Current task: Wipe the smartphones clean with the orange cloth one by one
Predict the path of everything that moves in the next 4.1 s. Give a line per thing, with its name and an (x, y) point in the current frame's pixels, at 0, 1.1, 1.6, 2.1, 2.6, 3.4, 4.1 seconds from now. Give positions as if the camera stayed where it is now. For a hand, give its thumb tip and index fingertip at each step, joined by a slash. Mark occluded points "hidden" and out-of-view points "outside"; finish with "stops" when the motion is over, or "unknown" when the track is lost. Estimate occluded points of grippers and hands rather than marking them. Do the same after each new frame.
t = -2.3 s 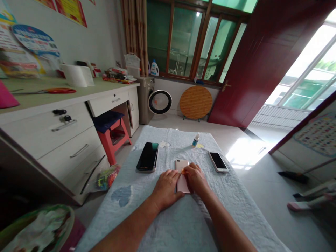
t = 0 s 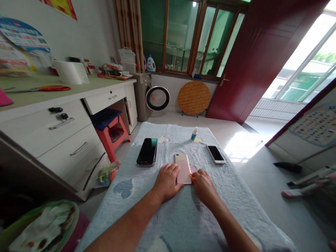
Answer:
orange cloth: (192, 178) (190, 170) (181, 179) (179, 180) (183, 158) (187, 154) (192, 180)
right hand: (194, 177)/(191, 181) (190, 172)/(188, 174) (183, 180)/(181, 183) (182, 183)/(179, 182) (183, 159)/(182, 161) (190, 155)/(187, 156) (194, 179)/(192, 184)

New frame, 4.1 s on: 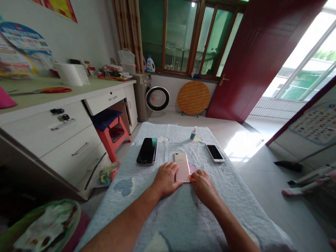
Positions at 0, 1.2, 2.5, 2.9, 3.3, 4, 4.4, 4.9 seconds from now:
orange cloth: (191, 178) (186, 182) (179, 179) (182, 157) (178, 161) (185, 174) (187, 155) (191, 175)
left hand: (183, 183)/(181, 168) (176, 176)/(180, 167) (178, 175)/(180, 167) (180, 182)/(180, 167) (180, 184)/(178, 160) (179, 184)/(179, 166) stops
right hand: (193, 177)/(191, 182) (188, 181)/(186, 182) (180, 178)/(180, 179) (184, 156)/(183, 160) (179, 162)/(178, 164) (187, 174)/(183, 177) (187, 154)/(186, 158) (192, 175)/(190, 180)

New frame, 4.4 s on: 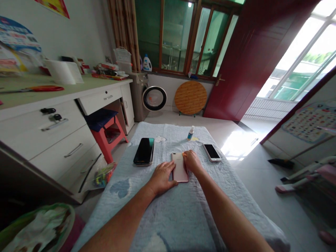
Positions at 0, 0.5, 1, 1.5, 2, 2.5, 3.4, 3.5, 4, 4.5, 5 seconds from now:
orange cloth: (184, 155) (188, 175) (188, 183) (183, 182) (177, 176) (182, 155) (179, 152) (181, 153) (187, 172) (182, 175) (180, 154)
left hand: (177, 184)/(177, 165) (177, 183)/(176, 165) (176, 177)/(176, 165) (174, 176)/(176, 165) (172, 173)/(176, 165) (178, 183)/(177, 165) stops
right hand: (184, 154)/(183, 158) (189, 175)/(187, 179) (190, 183)/(187, 186) (184, 182)/(181, 184) (178, 178)/(176, 177) (183, 155)/(181, 158) (180, 151)/(178, 153) (182, 151)/(181, 154) (188, 171)/(186, 173) (183, 173)/(182, 176) (181, 153)/(179, 157)

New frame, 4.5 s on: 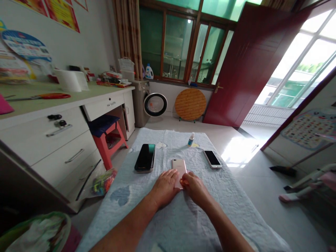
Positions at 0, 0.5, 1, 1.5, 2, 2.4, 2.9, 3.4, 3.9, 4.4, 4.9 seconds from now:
orange cloth: (183, 182) (181, 160) (170, 160) (180, 159) (183, 167) (179, 168) (172, 164) (174, 168) (176, 173) (178, 179) (180, 184)
left hand: (179, 187)/(180, 174) (180, 189)/(180, 178) (180, 188)/(181, 177) (180, 189)/(179, 183) (179, 189)/(178, 184) (180, 189)/(179, 183) (180, 189)/(179, 180) (176, 187)/(172, 163) (179, 189)/(174, 161) (179, 189)/(177, 162) (179, 187)/(179, 171)
right hand: (184, 180)/(183, 183) (181, 160)/(180, 164) (170, 159)/(170, 162) (180, 157)/(180, 160) (184, 174)/(182, 175) (180, 169)/(180, 173) (173, 163)/(170, 164) (173, 183)/(171, 187) (177, 175)/(176, 178) (176, 167)/(175, 169) (181, 188)/(180, 192)

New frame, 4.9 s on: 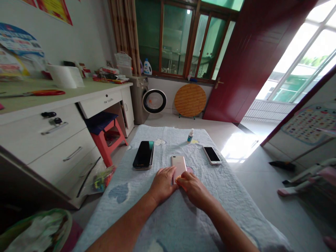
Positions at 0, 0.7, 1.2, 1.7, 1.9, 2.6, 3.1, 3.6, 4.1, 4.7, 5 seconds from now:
rose-gold smartphone: (179, 169) (179, 171) (179, 170) (179, 170) (179, 170) (180, 170) (180, 171) (179, 170) (178, 166) stops
orange cloth: (178, 181) (183, 160) (185, 177) (177, 188) (178, 186) (198, 162) (196, 165) (199, 165) stops
left hand: (178, 184)/(178, 168) (178, 186)/(178, 171) (178, 185)/(178, 171) (174, 183)/(178, 172) (176, 183)/(180, 175) (176, 182)/(180, 175) (176, 187)/(178, 172) (179, 187)/(175, 168) (180, 184)/(177, 168) (178, 182)/(177, 162) (173, 169)/(176, 161)
right hand: (179, 185)/(179, 189) (183, 161)/(182, 164) (187, 183)/(184, 187) (179, 192)/(176, 194) (180, 192)/(176, 193) (201, 166)/(198, 161) (194, 163)/(197, 157) (185, 170)/(184, 173) (184, 168)/(184, 161) (178, 169)/(177, 161) (176, 174)/(173, 165)

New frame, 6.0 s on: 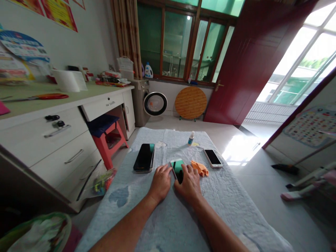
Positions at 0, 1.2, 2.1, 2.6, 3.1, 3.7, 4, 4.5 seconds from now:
rose-gold smartphone: (179, 172) (213, 157) stops
orange cloth: (200, 168) (200, 168) (200, 168) (196, 167) (194, 167) stops
black smartphone: (144, 157) (144, 157) (144, 157) (146, 156) (145, 155) (174, 163) (174, 168) (174, 171)
left hand: (168, 175)/(173, 168) (169, 176)/(171, 165) (158, 159)/(156, 149) (151, 162)/(140, 152) (149, 161)/(138, 152) (170, 175)/(167, 155) (173, 179)/(171, 159) (174, 189)/(172, 167)
right hand: (178, 179)/(180, 165) (210, 159)/(213, 151) (209, 159)/(218, 151) (196, 168)/(194, 161) (195, 170)/(192, 165) (193, 168)/(190, 165) stops

